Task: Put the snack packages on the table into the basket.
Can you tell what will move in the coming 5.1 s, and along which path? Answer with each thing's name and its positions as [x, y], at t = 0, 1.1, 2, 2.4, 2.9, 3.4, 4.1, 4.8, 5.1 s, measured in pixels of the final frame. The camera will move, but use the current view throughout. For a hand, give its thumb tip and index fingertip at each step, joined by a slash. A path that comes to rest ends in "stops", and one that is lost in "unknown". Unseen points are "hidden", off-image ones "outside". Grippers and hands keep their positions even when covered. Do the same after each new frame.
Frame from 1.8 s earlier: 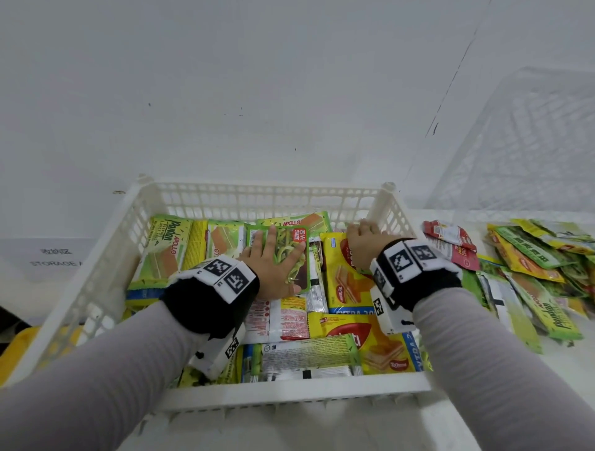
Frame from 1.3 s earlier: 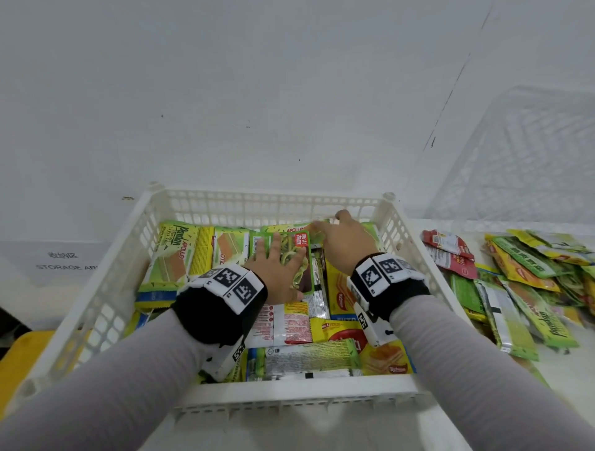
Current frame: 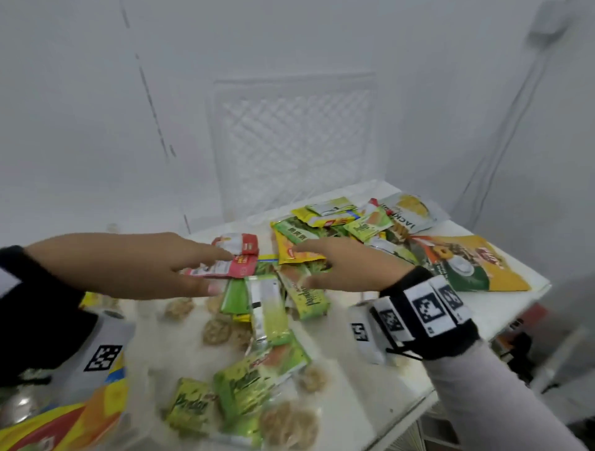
white and green vegetable pouch: hidden [393, 236] [334, 205] [337, 200] [346, 197] [340, 199] [320, 200] outside outside
green vegetable snack packet: [299, 231] [299, 231] hidden hidden hidden [308, 243] [291, 263] outside outside
yellow wafer pack with blue edge: [327, 218] [327, 218] [327, 218] [327, 218] [354, 214] [343, 212] [320, 207] [22, 254] outside
yellow Nabati wafer pack: hidden hidden hidden hidden hidden hidden [369, 211] [112, 225] outside
green Pandan wafer packet: hidden [405, 201] [341, 231] [334, 233] [350, 224] [343, 230] [413, 182] [118, 161] outside
green and silver wafer packet: [331, 206] [331, 206] [331, 206] [331, 206] [347, 203] [336, 204] [323, 184] [26, 218] outside
left hand: [227, 285]/[248, 257] [391, 250]/[379, 242] [333, 214]/[315, 220] [332, 209]/[315, 208] [338, 210]/[332, 215] [325, 211]/[318, 214] [294, 205]/[291, 206] outside outside
right hand: [302, 280]/[292, 243] [379, 225]/[375, 209] [339, 262]/[341, 231] [339, 258]/[337, 231] [342, 242]/[343, 229] [339, 252]/[343, 229] [383, 206]/[391, 196] [127, 195]/[113, 174] outside

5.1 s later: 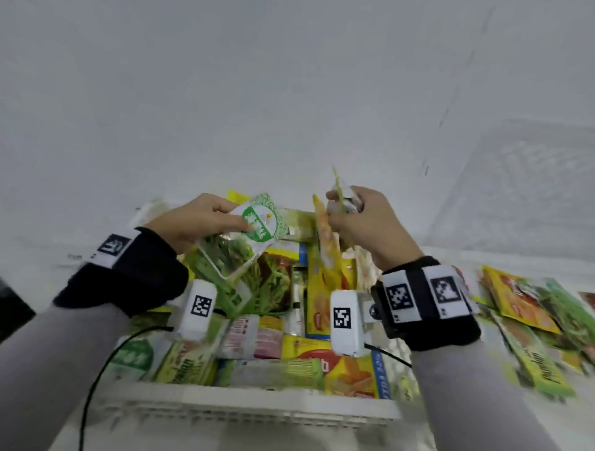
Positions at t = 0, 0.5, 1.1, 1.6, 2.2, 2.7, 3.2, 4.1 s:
white and green vegetable pouch: [244, 237] [201, 290] [201, 290] [201, 290] [201, 290] [201, 290] [201, 290] [223, 289]
yellow wafer pack with blue edge: [284, 249] [234, 239] [220, 237] [198, 184] [217, 330] [244, 356] [246, 359] [224, 360]
yellow Nabati wafer pack: [325, 244] [278, 287] [277, 280] [296, 213] [341, 346] [317, 358] [317, 361] [319, 364]
green Pandan wafer packet: [344, 192] [287, 297] stops
green and silver wafer packet: [295, 224] hidden hidden [271, 281] [271, 281] [271, 281] [271, 281] hidden
left hand: [253, 227]/[252, 227] [242, 246]/[238, 223] [230, 230]/[226, 227] [165, 159]/[161, 162] [180, 297]/[176, 287] [244, 348]/[240, 353] [250, 356]/[246, 381] [223, 288]/[217, 267]
right hand: [331, 219]/[334, 209] [303, 240]/[300, 228] [289, 242]/[288, 240] [337, 190]/[341, 194] [379, 310]/[380, 307] [315, 348]/[306, 347] [311, 359]/[321, 373] [242, 269]/[236, 241]

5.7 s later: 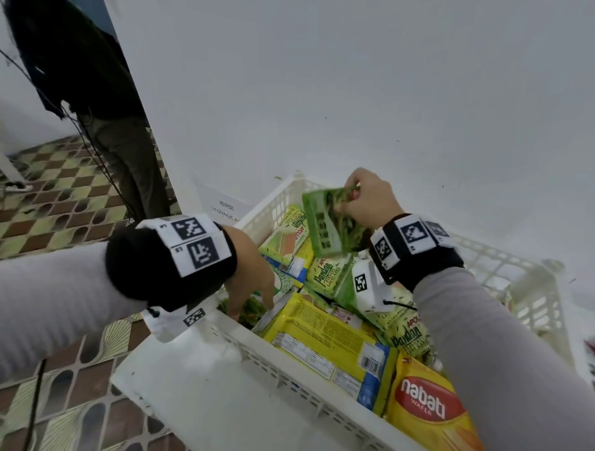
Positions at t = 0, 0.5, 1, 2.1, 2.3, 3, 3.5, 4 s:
green vegetable snack packet: [333, 221] [288, 247] [291, 223] [302, 225] stops
green Pandan wafer packet: [407, 327] [407, 327] [407, 327] [391, 285] [394, 277] [371, 259] [370, 247] [378, 242]
green and silver wafer packet: hidden hidden hidden [376, 269] [372, 267] [344, 259] [344, 253] [346, 237]
right hand: [335, 207]/[347, 192] [283, 261]/[291, 236] [270, 262]/[278, 231] [398, 283]/[420, 264] [405, 272]/[417, 258] [380, 253]/[378, 234] [351, 294]/[353, 251] [491, 295]/[495, 296]

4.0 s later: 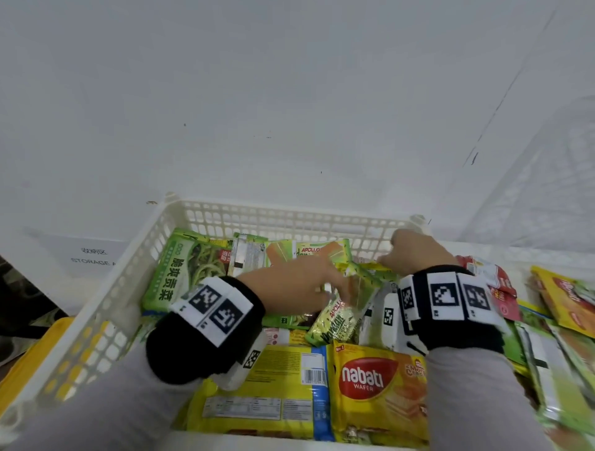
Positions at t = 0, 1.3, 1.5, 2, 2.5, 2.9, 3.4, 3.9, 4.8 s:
green Pandan wafer packet: [337, 318] [258, 337] [262, 332] stops
green and silver wafer packet: [381, 307] [307, 270] [306, 277] [321, 279] stops
yellow Nabati wafer pack: hidden hidden hidden [351, 298] [351, 298] [351, 298] [371, 291] [375, 274] [391, 257]
left hand: [328, 297]/[351, 304] [267, 320]/[281, 316] [289, 315]/[287, 278] [279, 326]/[289, 262] [277, 331]/[287, 262] [279, 332]/[287, 261] [278, 332]/[286, 260] [296, 290]/[300, 253] [368, 301]/[362, 280]
right hand: [386, 259]/[389, 259] [327, 256]/[319, 229] [319, 259]/[309, 237] [361, 264]/[346, 235] [376, 269]/[369, 265] [372, 245]/[367, 241] [359, 301]/[350, 264] [343, 303]/[360, 259] [385, 272]/[367, 250]

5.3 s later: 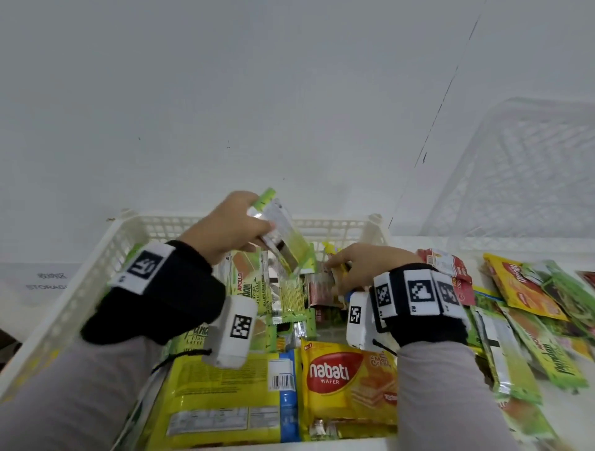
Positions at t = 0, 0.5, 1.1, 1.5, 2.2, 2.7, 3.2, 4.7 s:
green and silver wafer packet: [282, 232] [271, 250] [267, 241] [309, 257] [369, 280] hidden hidden [398, 337]
yellow Nabati wafer pack: [337, 274] [332, 283] [347, 267] stops
left hand: [271, 224]/[271, 217] [264, 223]/[261, 218] [248, 226]/[245, 204] [295, 256]/[299, 237] [281, 304]/[276, 252] [274, 309]/[271, 260] [278, 312]/[268, 258] [484, 377]/[511, 351]
right hand: [335, 289]/[323, 261] [337, 288]/[336, 268] [347, 305]/[345, 295] [323, 252]/[318, 250] [321, 281]/[325, 255] [320, 296]/[321, 260] [306, 298]/[320, 262] [574, 408]/[578, 385]

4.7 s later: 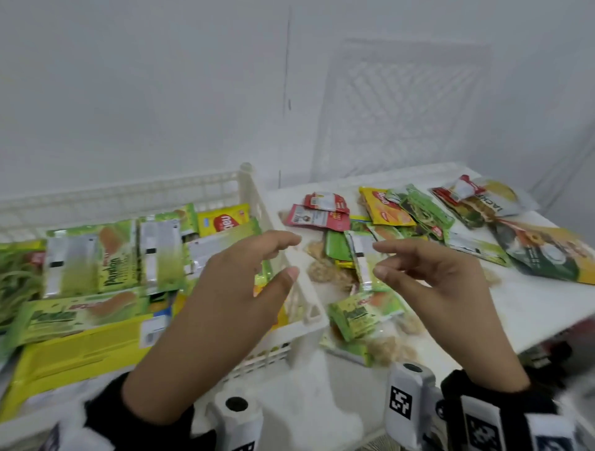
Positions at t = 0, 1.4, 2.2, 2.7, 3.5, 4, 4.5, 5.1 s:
bunch of packets with pink cocoa ball pouch: [319, 213] [336, 214] [384, 171] [397, 197] [384, 191] [415, 192] [416, 202] [442, 142]
bunch of green vegetable snack packets: [426, 210] [439, 201] [459, 183] [426, 193] [416, 203] [449, 196] [478, 200] [503, 169]
left hand: [299, 264]/[314, 236] [328, 235]/[341, 205] [382, 168]/[383, 164] [396, 193]/[386, 194] [378, 184]/[380, 188] [412, 187]/[404, 189] [417, 200]/[401, 199] [428, 141]/[431, 132]
right hand: [376, 272]/[371, 252] [426, 204]/[427, 187] [443, 179]/[447, 176] [415, 183]/[419, 190] [403, 195]/[415, 194] [439, 185]/[443, 185] [475, 187]/[479, 188] [502, 144]/[512, 144]

